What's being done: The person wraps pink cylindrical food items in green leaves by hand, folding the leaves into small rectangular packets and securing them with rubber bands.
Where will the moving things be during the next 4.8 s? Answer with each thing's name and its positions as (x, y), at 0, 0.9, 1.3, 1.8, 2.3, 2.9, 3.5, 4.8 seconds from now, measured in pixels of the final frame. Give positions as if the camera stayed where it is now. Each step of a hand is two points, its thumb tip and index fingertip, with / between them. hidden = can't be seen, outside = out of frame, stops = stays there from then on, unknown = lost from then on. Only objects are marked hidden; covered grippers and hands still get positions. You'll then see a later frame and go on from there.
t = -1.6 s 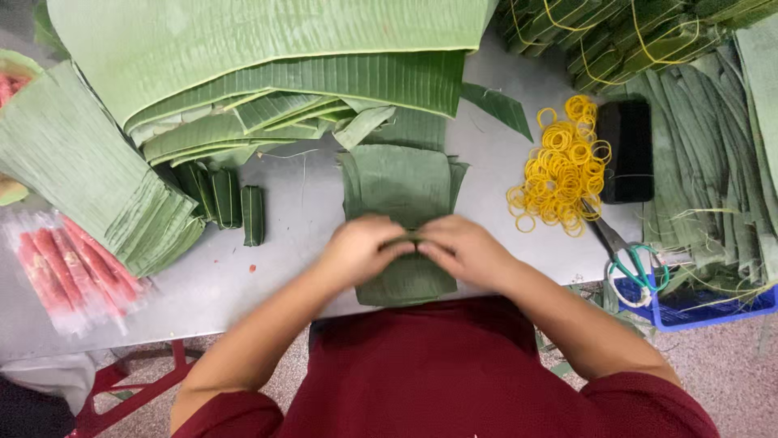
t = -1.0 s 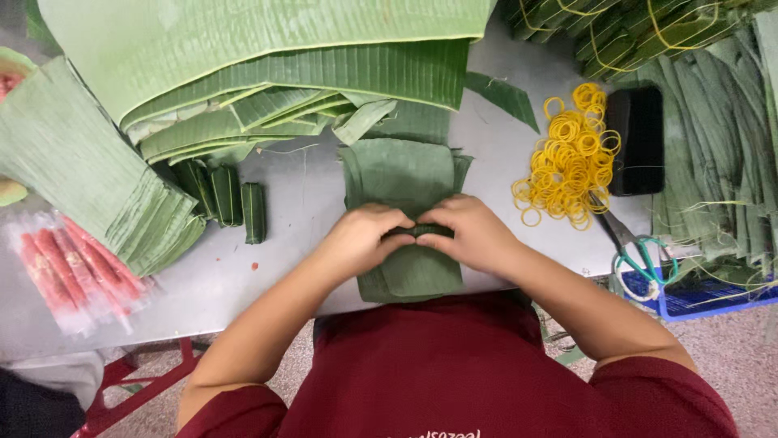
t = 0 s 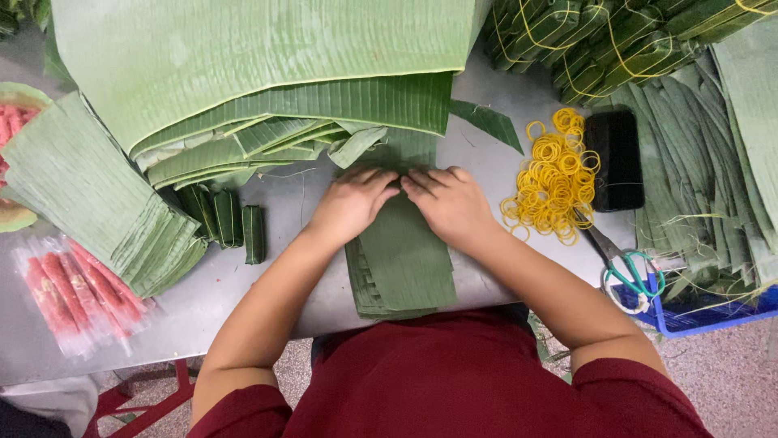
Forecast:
green leaf-wrapped packet: (400, 181) (414, 246) (437, 263) (427, 289) (428, 280) (459, 271) (432, 270) (370, 247)
tied bundle of leaf packets: (535, 32) (535, 32) (535, 32) (535, 32) (535, 32) (535, 32) (535, 32) (559, 0)
left hand: (396, 195)/(392, 176) (407, 254)/(423, 234) (431, 314)/(420, 215) (415, 299)/(442, 245) (430, 299)/(441, 232) (457, 298)/(448, 234) (445, 310)/(419, 223) (347, 277)/(388, 217)
right hand: (421, 203)/(407, 180) (428, 299)/(409, 244) (442, 306)/(433, 243) (421, 301)/(415, 280) (431, 307)/(426, 258) (462, 236)/(446, 231) (608, 155)/(614, 153) (546, 16)/outside

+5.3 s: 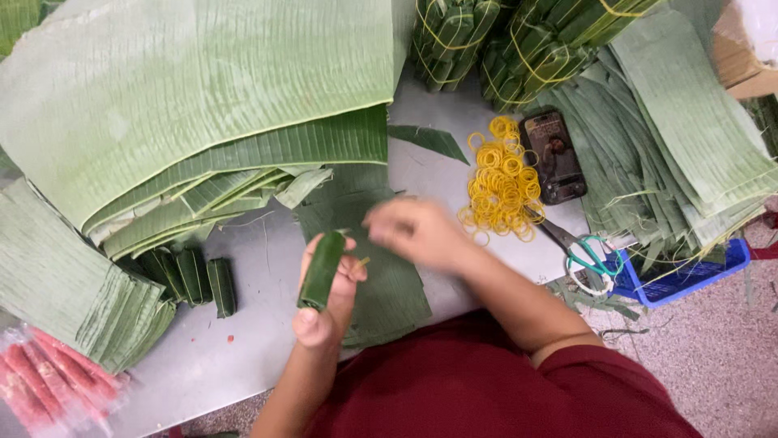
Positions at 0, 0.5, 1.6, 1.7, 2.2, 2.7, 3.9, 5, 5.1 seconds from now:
green leaf-wrapped packet: (321, 271) (328, 273) (354, 255) (357, 258) (362, 272) (367, 289) hidden (167, 279) (167, 279)
large pale banana leaf: (201, 79) (201, 79) (201, 79) (201, 79) (201, 79) (201, 79) (270, 163) (281, 173) (285, 167)
yellow rubber band: (361, 263) (359, 261) (350, 273) (347, 271) (358, 269) (376, 303) hidden hidden hidden
left hand: (312, 312)/(330, 234) (320, 322)/(332, 235) (358, 297)/(347, 221) (351, 292)/(357, 226) (383, 288)/(318, 244) (380, 338)/(350, 251) (156, 290)/(197, 242) (228, 246)/(235, 218) (227, 245)/(237, 218)
right hand: (378, 236)/(374, 225) (372, 270)/(370, 260) (363, 302)/(372, 293) (365, 306)/(369, 292) (374, 250)/(362, 214) (378, 267)/(355, 254) (418, 49)/(401, 43) (339, 242)/(335, 239) (343, 238)/(343, 239)

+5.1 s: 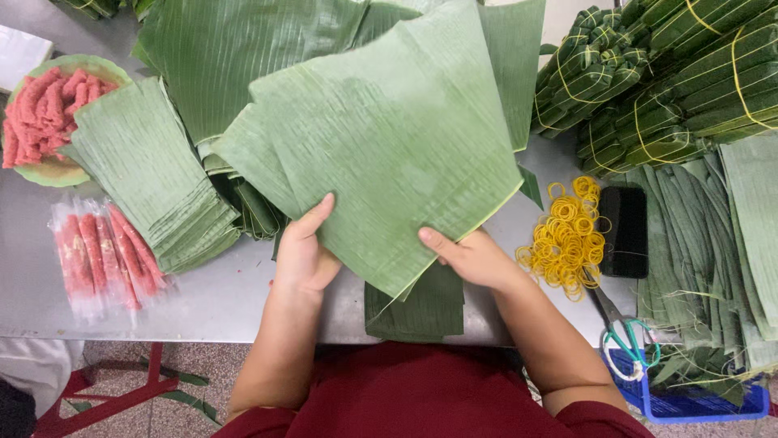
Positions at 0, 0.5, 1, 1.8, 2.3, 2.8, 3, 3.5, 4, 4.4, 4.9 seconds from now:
large pale banana leaf: (395, 148) (469, 77) (415, 65) stops
green leaf wrapper packet: (249, 158) (172, 270) (399, 280) (419, 270) (417, 258) (420, 258) (423, 257) (427, 260) (427, 256) (429, 257) (427, 251)
pink food stick in plastic: hidden hidden hidden (74, 250) (66, 247) (35, 240) (381, 274) (433, 291) (440, 290) hidden hidden
left hand: (327, 198)/(337, 177) (116, 236)/(107, 226) (386, 266)/(406, 264) (385, 286)/(386, 263) (62, 244)/(54, 252) (59, 242)/(31, 234) (357, 286)/(362, 277) (401, 286)/(390, 293) (420, 312)/(422, 293) (423, 293)/(426, 277) (420, 256)/(419, 243)
right hand: (424, 231)/(418, 232) (509, 132)/(493, 159) (411, 265)/(391, 246) (445, 290)/(437, 270) (416, 304)/(401, 288) (410, 317)/(402, 282) (421, 302)/(420, 266) (447, 291)/(463, 300) (442, 315)/(440, 290) (439, 293)/(440, 273) (439, 266)/(434, 247)

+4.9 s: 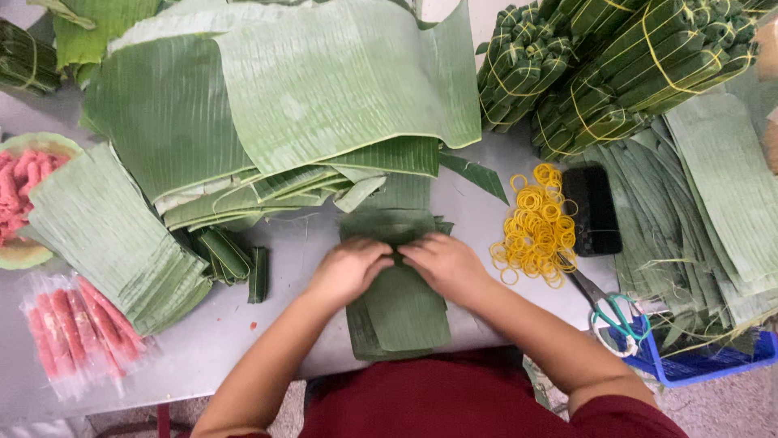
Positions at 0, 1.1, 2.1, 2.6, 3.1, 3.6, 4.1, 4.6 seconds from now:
green leaf wrapper packet: (396, 253) (401, 280) (396, 233) (390, 226) (388, 238) (413, 273) (420, 303) (425, 290)
left hand: (390, 260)/(387, 247) (398, 276)/(394, 271) (393, 241)/(390, 225) (386, 242)/(380, 214) (397, 253)/(401, 231) (408, 318)/(394, 228) (408, 306)/(428, 263) (416, 330)/(419, 258)
right hand: (410, 266)/(401, 248) (414, 293)/(411, 269) (409, 251)/(401, 232) (405, 239)/(397, 213) (408, 280)/(401, 238) (422, 314)/(408, 261) (409, 307)/(402, 293) (436, 274)/(429, 244)

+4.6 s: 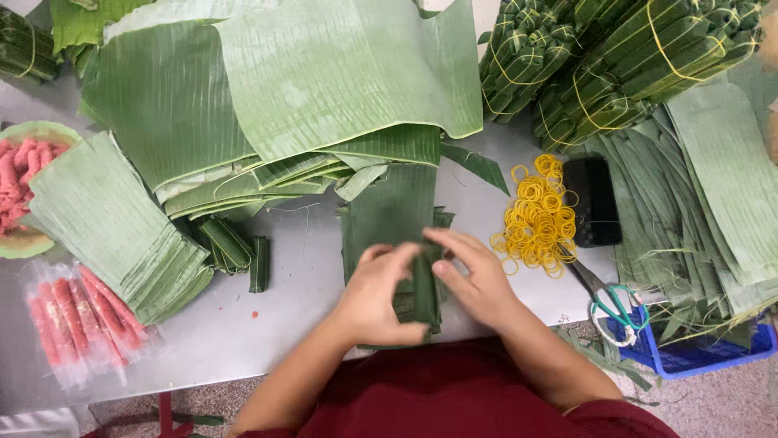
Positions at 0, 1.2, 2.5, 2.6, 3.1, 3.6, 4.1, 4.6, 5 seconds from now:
large pale banana leaf: (349, 75) (349, 75) (349, 75) (349, 75) (349, 75) (349, 75) (325, 149) (330, 138) (334, 156)
green leaf wrapper packet: (423, 286) (421, 278) (391, 291) (396, 276) (381, 306) (249, 258) (249, 261) (248, 264) (248, 267)
yellow rubber band: hidden (504, 238) (406, 262) (394, 277) (378, 309) hidden hidden hidden hidden
left hand: (415, 326)/(418, 254) (429, 314)/(414, 235) (422, 308)/(366, 269) (419, 310)/(377, 239) (380, 352)/(392, 264) (269, 288)/(258, 246) (272, 227)/(284, 210) (250, 222)/(290, 202) (298, 248)/(301, 225)
right hand: (434, 270)/(428, 240) (498, 228)/(498, 224) (407, 280)/(393, 232) (413, 303)/(383, 279) (401, 274)/(390, 286) (384, 132)/(362, 107) (389, 220)/(374, 216) (399, 232)/(387, 234) (405, 190)/(381, 177)

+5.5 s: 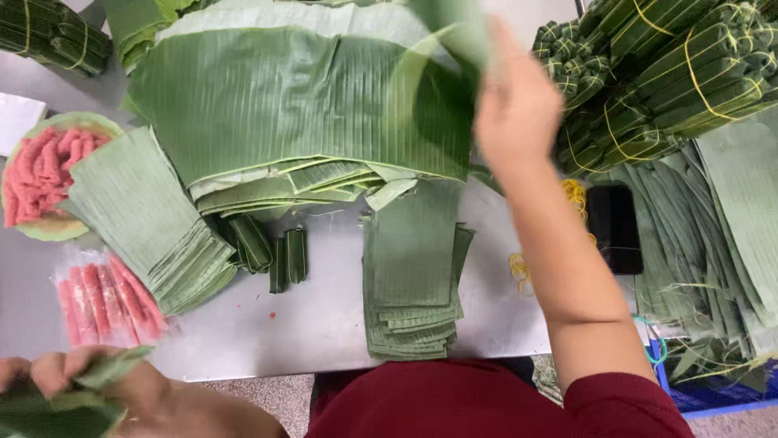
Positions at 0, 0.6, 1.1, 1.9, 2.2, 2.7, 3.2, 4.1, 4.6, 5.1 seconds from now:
large pale banana leaf: (444, 55) (386, 98) stops
torn green leaf strip: (67, 402) (416, 307) (431, 337) (414, 274) (416, 271) (412, 271) (422, 272) (420, 267) (422, 267) (423, 247)
pink food stick in plastic: hidden hidden hidden (69, 314) (65, 294) (55, 305) (390, 292) (421, 291) hidden hidden
left hand: (50, 370)/(6, 357) (401, 277)/(429, 281) (446, 325)/(453, 325) (322, 323)/(324, 307) (62, 310)/(54, 308) (70, 301)/(58, 304) (360, 297)/(364, 282) (413, 321)/(410, 291) (418, 295)/(418, 280) (414, 257)/(415, 245)
right hand: (496, 72)/(496, 27) (408, 293)/(397, 271) (428, 314)/(453, 306) (412, 308)/(394, 292) (416, 308)/(400, 292) (414, 315)/(397, 295) (437, 302)/(421, 285) (438, 322)/(435, 295) (433, 293)/(431, 274) (434, 262)/(430, 242)

